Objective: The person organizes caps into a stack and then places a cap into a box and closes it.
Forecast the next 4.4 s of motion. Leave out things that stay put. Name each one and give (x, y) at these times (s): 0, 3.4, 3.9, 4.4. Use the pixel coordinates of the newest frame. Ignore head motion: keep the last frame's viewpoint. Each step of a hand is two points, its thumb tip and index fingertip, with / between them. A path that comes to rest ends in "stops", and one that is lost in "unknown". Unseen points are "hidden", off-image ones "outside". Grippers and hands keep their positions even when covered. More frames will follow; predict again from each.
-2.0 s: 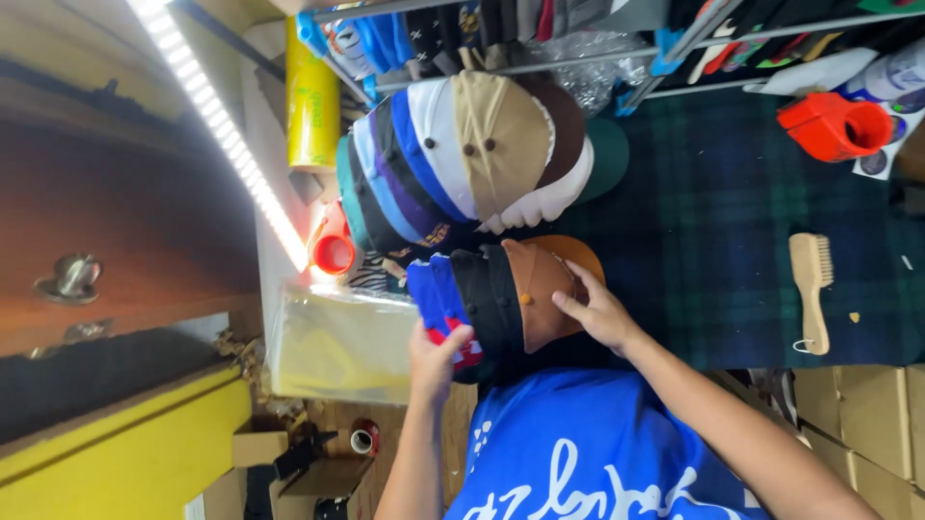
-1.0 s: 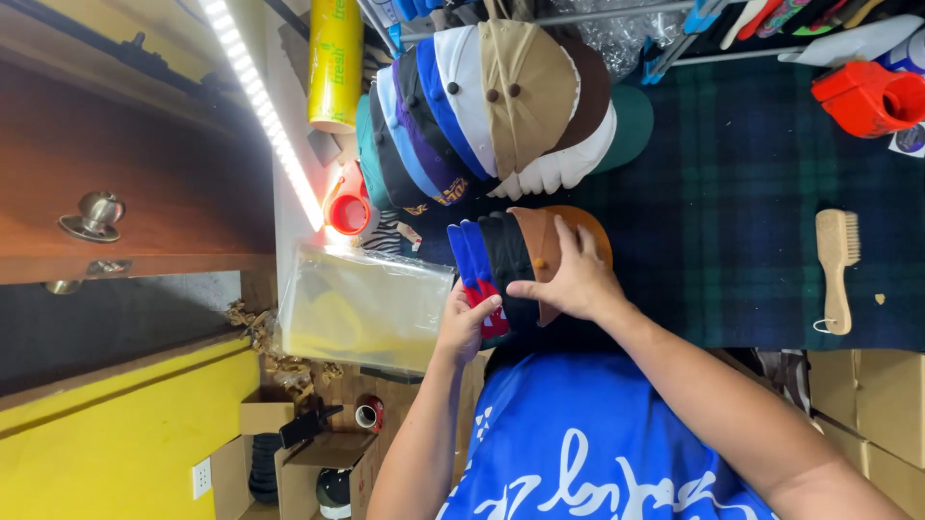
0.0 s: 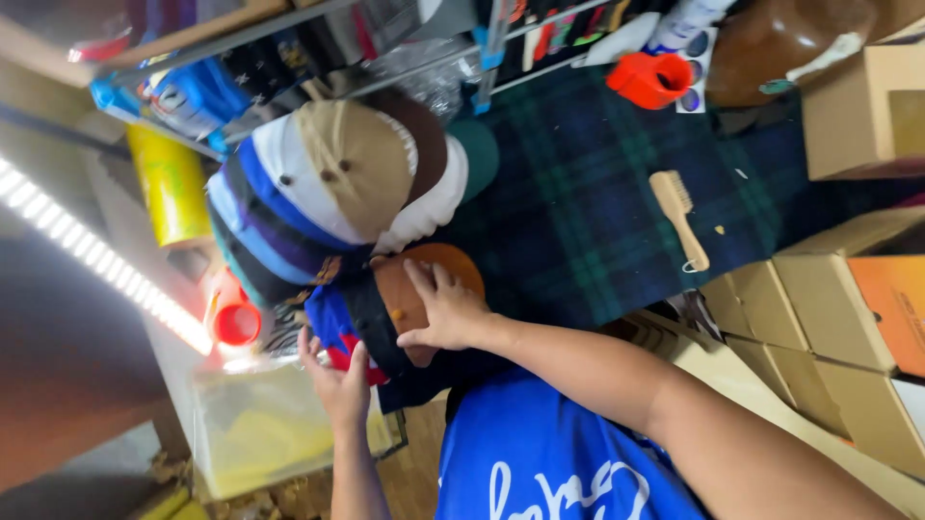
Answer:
orange cap: (423, 296) (471, 284) hidden hidden
brown cardboard window box: (867, 113) (661, 183) (706, 218) (817, 155)
left hand: (363, 345)/(312, 332) (544, 317)/(491, 272) unknown
right hand: (398, 342)/(409, 259) (731, 228)/(775, 183) (813, 245)/(790, 206) outside

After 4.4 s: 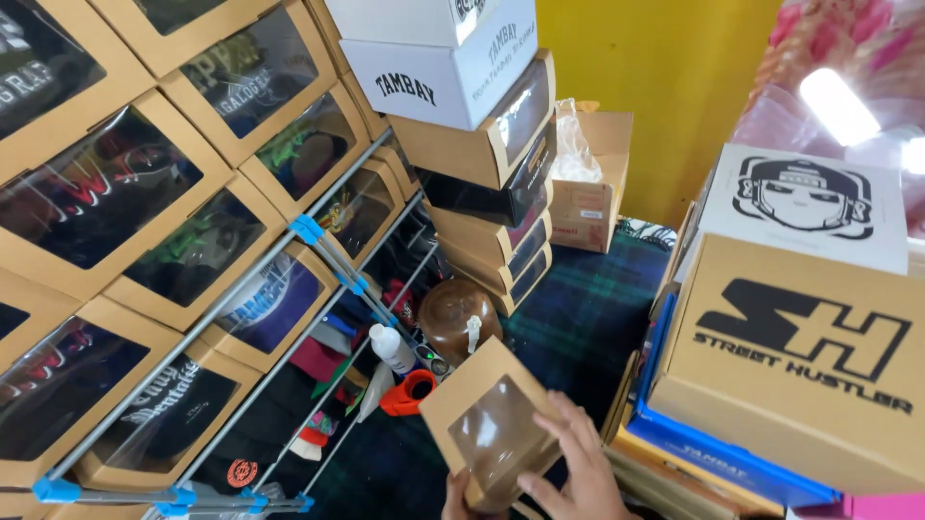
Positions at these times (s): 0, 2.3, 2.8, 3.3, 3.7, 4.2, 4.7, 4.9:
brown cardboard window box: (494, 423) (548, 348) stops
stack of white Head Game boxes: (412, 19) outside (570, 31) (613, 268) (514, 293) (466, 254) (536, 263) (540, 269)
left hand: (473, 456)/(481, 446) outside (528, 34)/(507, 7) (501, 325)/(444, 215) (473, 367)/(451, 282) (446, 355)/(436, 304) (496, 355)/(492, 336) (511, 348)/(512, 337)

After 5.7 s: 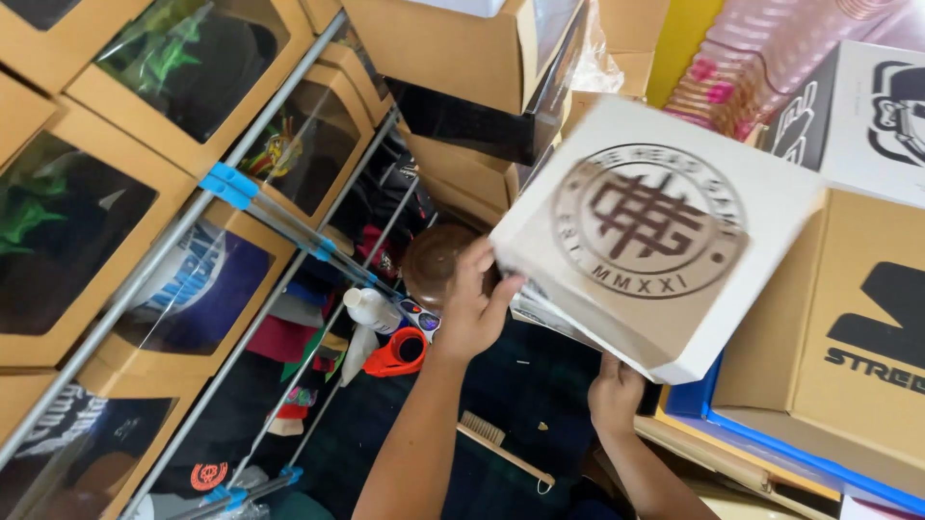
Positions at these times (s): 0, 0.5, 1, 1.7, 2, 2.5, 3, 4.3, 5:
stack of white Head Game boxes: (650, 238) (665, 221) (673, 191) (646, 200) stops
white Tambay box: outside outside outside outside outside outside (319, 263) outside outside
left hand: (518, 280)/(494, 235) (527, 313)/(490, 289) (556, 279)/(520, 260) (402, 210)/(408, 162) outside outside outside outside outside
right hand: (614, 345)/(623, 325) (616, 319)/(664, 318) (617, 293)/(656, 302) (630, 416)/(635, 312) outside outside (648, 428)/(608, 138) outside outside

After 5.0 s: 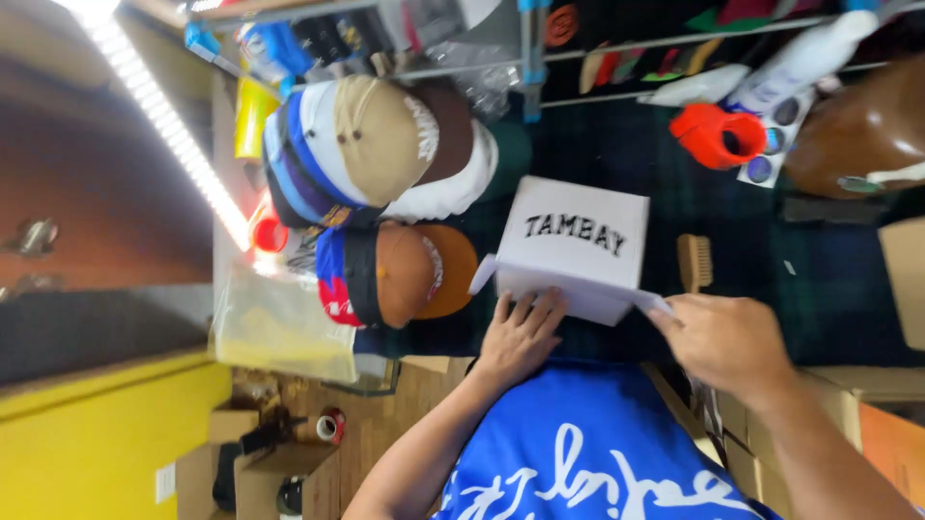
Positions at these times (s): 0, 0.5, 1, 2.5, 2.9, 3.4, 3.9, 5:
orange cap: (419, 272) (419, 272) (419, 272) (419, 272) (419, 272) (417, 282) (450, 281) (606, 295)
white Tambay box: (574, 248) (596, 275) (605, 268) (611, 273) stops
left hand: (555, 342)/(564, 309) (567, 334)/(588, 326) (574, 340)/(593, 325) (522, 336)/(510, 312) (380, 325)/(368, 305) (400, 340)/(383, 314) (433, 316)/(444, 301) (533, 286)/(536, 267)
right hand: (654, 315)/(674, 332) (670, 328)/(694, 340) (689, 292)/(676, 299) unknown

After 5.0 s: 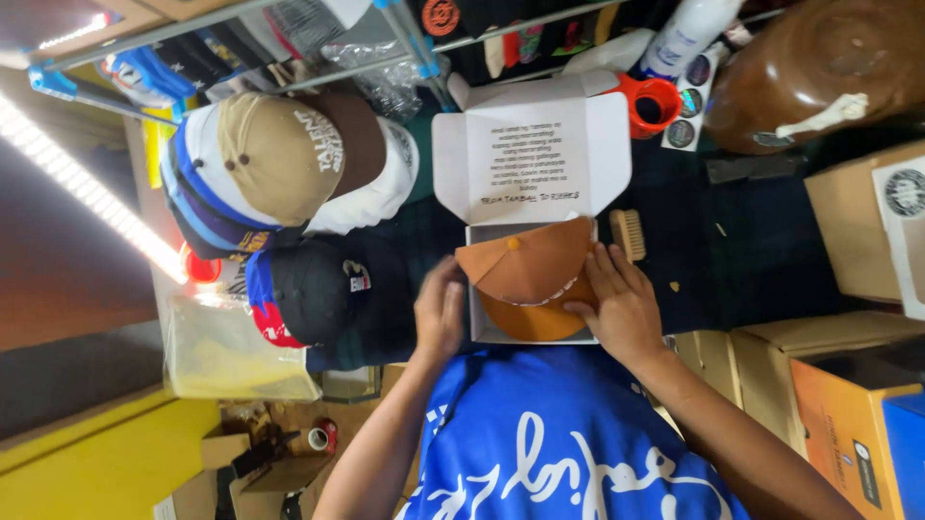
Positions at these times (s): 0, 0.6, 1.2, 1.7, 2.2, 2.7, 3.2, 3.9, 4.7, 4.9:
orange cap: (530, 277) (539, 277) (492, 285) (382, 281) (352, 280) stops
blue and red cap: (264, 299) (264, 299) (264, 299) (264, 299) (257, 291) (221, 322) (313, 302) (540, 270) (525, 285) (525, 286)
left hand: (451, 280)/(452, 260) (495, 299)/(472, 258) (351, 328)/(356, 283) (275, 354)/(261, 336) (275, 319)/(256, 307) (201, 360)/(210, 356) (234, 322)/(240, 319) (500, 234)/(504, 234) (469, 264)/(478, 239) (470, 260)/(475, 243)
right hand: (563, 303)/(588, 253) (569, 312)/(587, 275) (517, 270)/(526, 222) (391, 248)/(406, 222) (274, 339)/(257, 316) (297, 317)/(301, 310) (390, 304)/(378, 260) (568, 316)/(580, 299) stops

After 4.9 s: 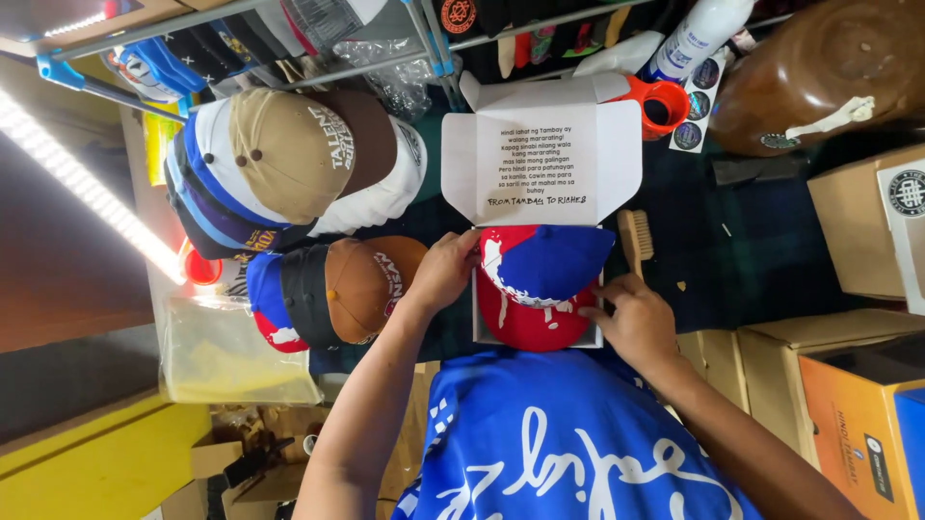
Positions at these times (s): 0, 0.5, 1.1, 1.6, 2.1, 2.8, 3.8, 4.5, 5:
blue and red cap: (541, 283) (493, 303) (372, 284) stops
tan cap with brown brim: (301, 152) (301, 152) (301, 152) (301, 146) (305, 170) (515, 261) (543, 277) stops
white Tambay box: (538, 231) (538, 231) (538, 231) (538, 231) (538, 231) (538, 231) (538, 231) (538, 231) (542, 258)
left hand: (487, 257)/(492, 239) (418, 319)/(422, 306) (375, 362)/(326, 341) (265, 234)/(247, 216) (225, 194)/(221, 188) (459, 271)/(471, 265) (525, 299)/(519, 243) (461, 205)/(440, 191) (474, 280)/(461, 261)
right hand: (585, 311)/(597, 291) (554, 286)/(520, 246) (382, 324)/(375, 257) (376, 166)/(391, 138) (410, 183)/(419, 176) (552, 328)/(563, 333) (559, 262)/(569, 248) (659, 150)/(658, 166) (617, 262)/(638, 233)

